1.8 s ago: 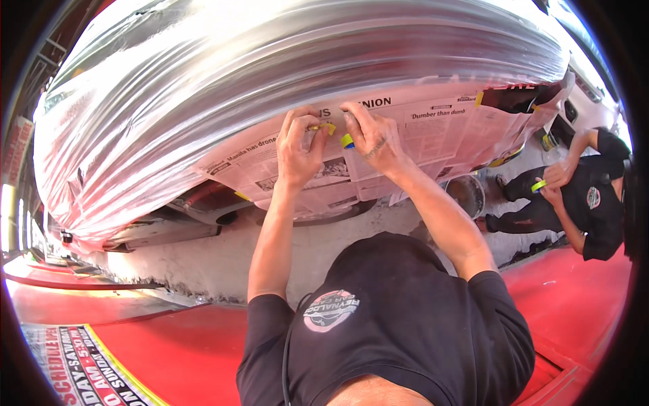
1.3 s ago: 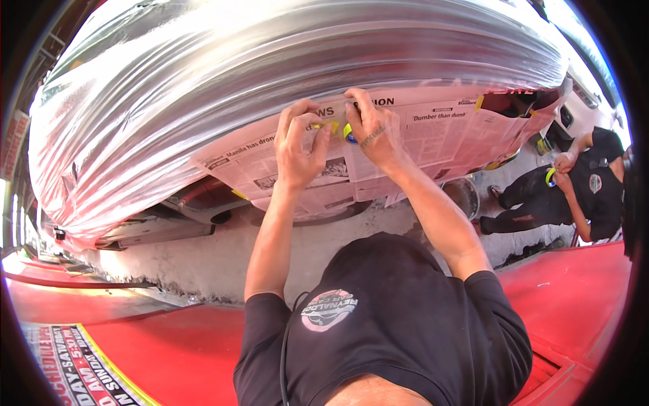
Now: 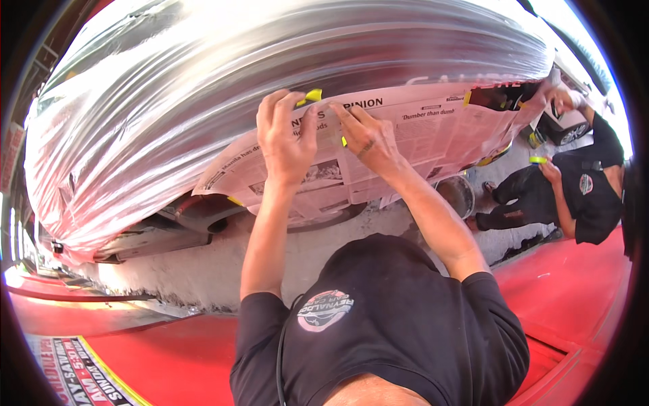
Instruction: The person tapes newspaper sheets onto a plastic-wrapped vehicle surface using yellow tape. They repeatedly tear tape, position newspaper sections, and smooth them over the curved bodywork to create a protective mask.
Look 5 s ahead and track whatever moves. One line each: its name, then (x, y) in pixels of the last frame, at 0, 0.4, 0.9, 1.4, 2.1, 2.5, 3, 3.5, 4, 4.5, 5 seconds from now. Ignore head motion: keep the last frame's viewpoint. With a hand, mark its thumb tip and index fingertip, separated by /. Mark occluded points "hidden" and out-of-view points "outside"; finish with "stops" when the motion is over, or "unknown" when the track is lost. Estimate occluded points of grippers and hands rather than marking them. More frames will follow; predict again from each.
yellow tape roll with blue core: (345, 141) (342, 143) (365, 155) (386, 167) (412, 191) (412, 193) (418, 192) (405, 219) (435, 216) (432, 241) (412, 249)
short yellow tape strip: hidden hidden hidden hidden hidden hidden hidden hidden hidden (445, 219) (427, 232)
left hand: (312, 107)/(302, 93) (322, 103)/(314, 99) (309, 92)/(297, 86) (381, 175)/(379, 162) (412, 210)/(420, 196) (409, 208)/(415, 197) (414, 211)/(419, 202) (400, 224)/(403, 222) (426, 214)/(427, 211) (432, 212)/(430, 212) (415, 191)/(424, 186)
right hand: (347, 124)/(334, 104) (344, 125)/(330, 103) (340, 130)/(323, 108) (398, 168)/(387, 151) (425, 202)/(428, 198) (425, 200)/(426, 199) (429, 207)/(433, 205) (423, 229)/(423, 226) (438, 225)/(435, 217) (442, 231)/(433, 230) (422, 235)/(415, 235)

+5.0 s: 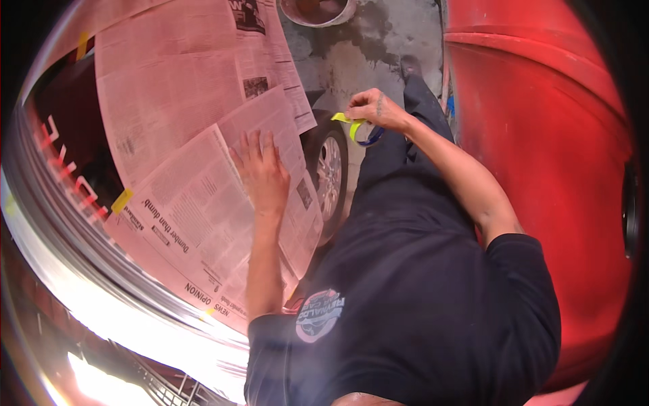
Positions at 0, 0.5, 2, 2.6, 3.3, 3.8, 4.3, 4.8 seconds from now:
yellow tape roll with blue core: (366, 131) (298, 106) (331, 94) (270, 176) (248, 190) (233, 156) (243, 147) (263, 146)
short yellow tape strip: (341, 118) (279, 95) (271, 90) (271, 90) hidden hidden hidden hidden
left hand: (274, 149)/(267, 131) (270, 128)/(270, 109) (302, 117)/(298, 101) (286, 189)/(277, 169) (276, 199)/(263, 193) (266, 159)/(242, 152) (242, 172)/(231, 151) (276, 156)/(267, 158)
right hand: (346, 115)/(347, 118) (279, 97)/(283, 94) (331, 100)/(325, 93) (285, 173)/(275, 162) (269, 183)/(261, 181) (246, 131)/(239, 129) (255, 119)/(255, 122) (277, 145)/(274, 143)

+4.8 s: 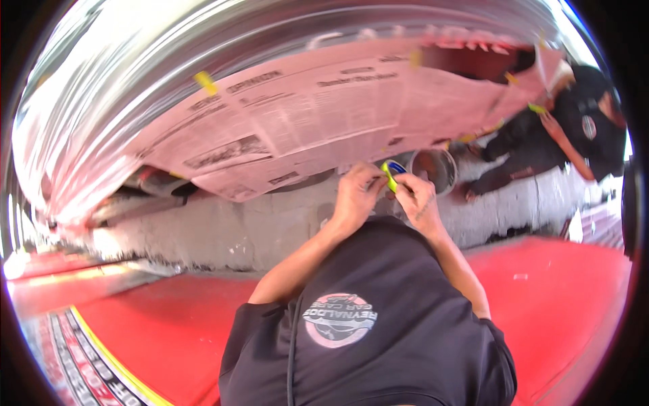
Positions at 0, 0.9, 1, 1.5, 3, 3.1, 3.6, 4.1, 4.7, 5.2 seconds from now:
yellow tape roll with blue core: (393, 175) (343, 179) (343, 180) (374, 187) (480, 108) (479, 104) (493, 117) hidden hidden hidden
short yellow tape strip: hidden (234, 172) (234, 172) (366, 174) (480, 84) (480, 81) (476, 77) stops
left hand: (383, 182)/(382, 174) (244, 167)/(244, 165) (242, 170)/(242, 168) (355, 170)/(353, 166) (470, 91)/(459, 98) (470, 84)/(460, 96) (450, 74)/(453, 99) (491, 211)/(483, 197) (551, 271)/(555, 264) (474, 199)/(469, 198)
right hand: (398, 188)/(394, 182) (338, 165)/(347, 176) (337, 165)/(346, 176) (378, 179)/(371, 173) (477, 83)/(474, 88) (476, 82)/(473, 86) (496, 99)/(496, 108) (425, 254)/(425, 255) (457, 243)/(457, 241) (484, 243)/(483, 241)

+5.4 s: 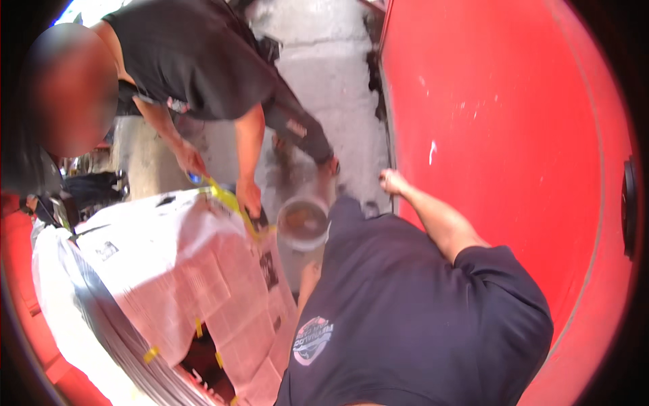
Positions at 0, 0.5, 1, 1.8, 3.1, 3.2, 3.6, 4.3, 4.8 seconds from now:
yellow tape roll with blue core: hidden hidden hidden outside (198, 41) (190, 43) (174, 62) (139, 117) (50, 210)
left hand: (319, 263)/(318, 264) (307, 184)/(308, 189) (313, 112)/(317, 119) (293, 44)/(301, 48) (170, 88)/(177, 95) (164, 89)/(170, 94) (156, 86)/(160, 85) (132, 125)/(138, 130) (110, 184)/(115, 186)
right hand: (384, 184)/(380, 176) (376, 113)/(373, 109) (348, 45)/(346, 47) outside (197, 40)/(199, 45) (189, 42)/(191, 48) (173, 66)/(176, 71) (138, 126)/(140, 128) (49, 214)/(49, 220)

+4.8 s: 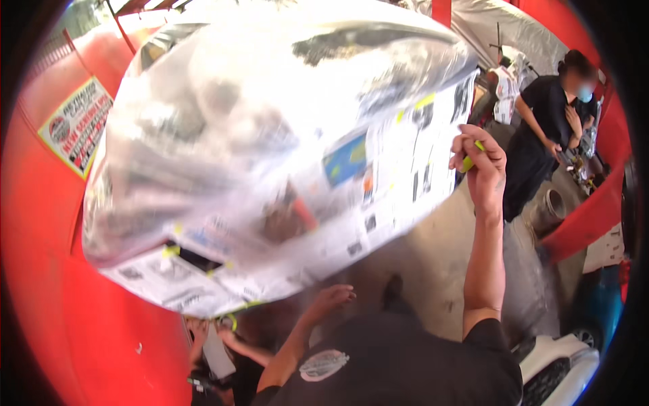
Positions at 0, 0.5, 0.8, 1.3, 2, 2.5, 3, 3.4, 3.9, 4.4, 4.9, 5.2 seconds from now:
yellow tape roll with blue core: (471, 157) (438, 36) (430, 52) (327, 232) (321, 297) (333, 328) outside outside outside stops
left hand: (349, 295)/(353, 289) (392, 254)/(395, 250) (382, 226)/(383, 221) (374, 232)/(371, 224) (362, 332)/(362, 334) (393, 365)/(392, 363) outside outside outside outside outside outside
right hand: (469, 145)/(458, 130) (416, 55)/(410, 46) (418, 66)/(413, 61) (351, 248)/(344, 259) (329, 304)/(331, 308) (342, 334)/(343, 335) outside outside outside stops

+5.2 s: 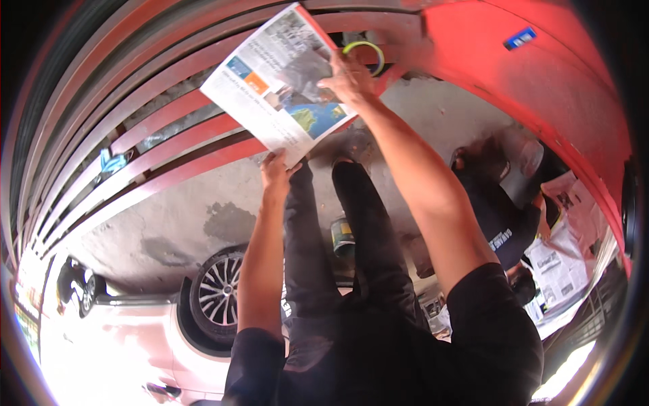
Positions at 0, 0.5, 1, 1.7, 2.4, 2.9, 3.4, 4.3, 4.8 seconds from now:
yellow tape roll with blue core: (362, 59) (418, 82) (391, 91) (298, 123) (289, 125) (288, 124) (291, 123) (276, 155) (334, 133)
folded newspaper with weather map: (279, 86) (286, 96) (278, 111) (256, 105) (262, 111) (257, 101) (269, 96) (233, 138) (264, 150)
gray sandpaper pieces: (310, 73) (384, 62) (395, 58) (395, 58) (395, 58) (395, 58) (395, 58) (395, 58) hidden
left hand: (284, 150)/(287, 146) (271, 160)/(276, 157) (273, 160)/(276, 157) (287, 156)/(279, 139) (275, 155)/(272, 141) (273, 156)/(281, 150) (267, 155)/(276, 149) (244, 174)/(248, 167) (276, 154)/(255, 146)
right hand: (322, 83)/(335, 58) (401, 70)/(403, 64) (368, 104)/(371, 84) (297, 152)/(282, 136) (281, 154)/(276, 141) (284, 148)/(283, 142) (283, 145)/(286, 142) (269, 182)/(268, 176) (308, 126)/(310, 112)

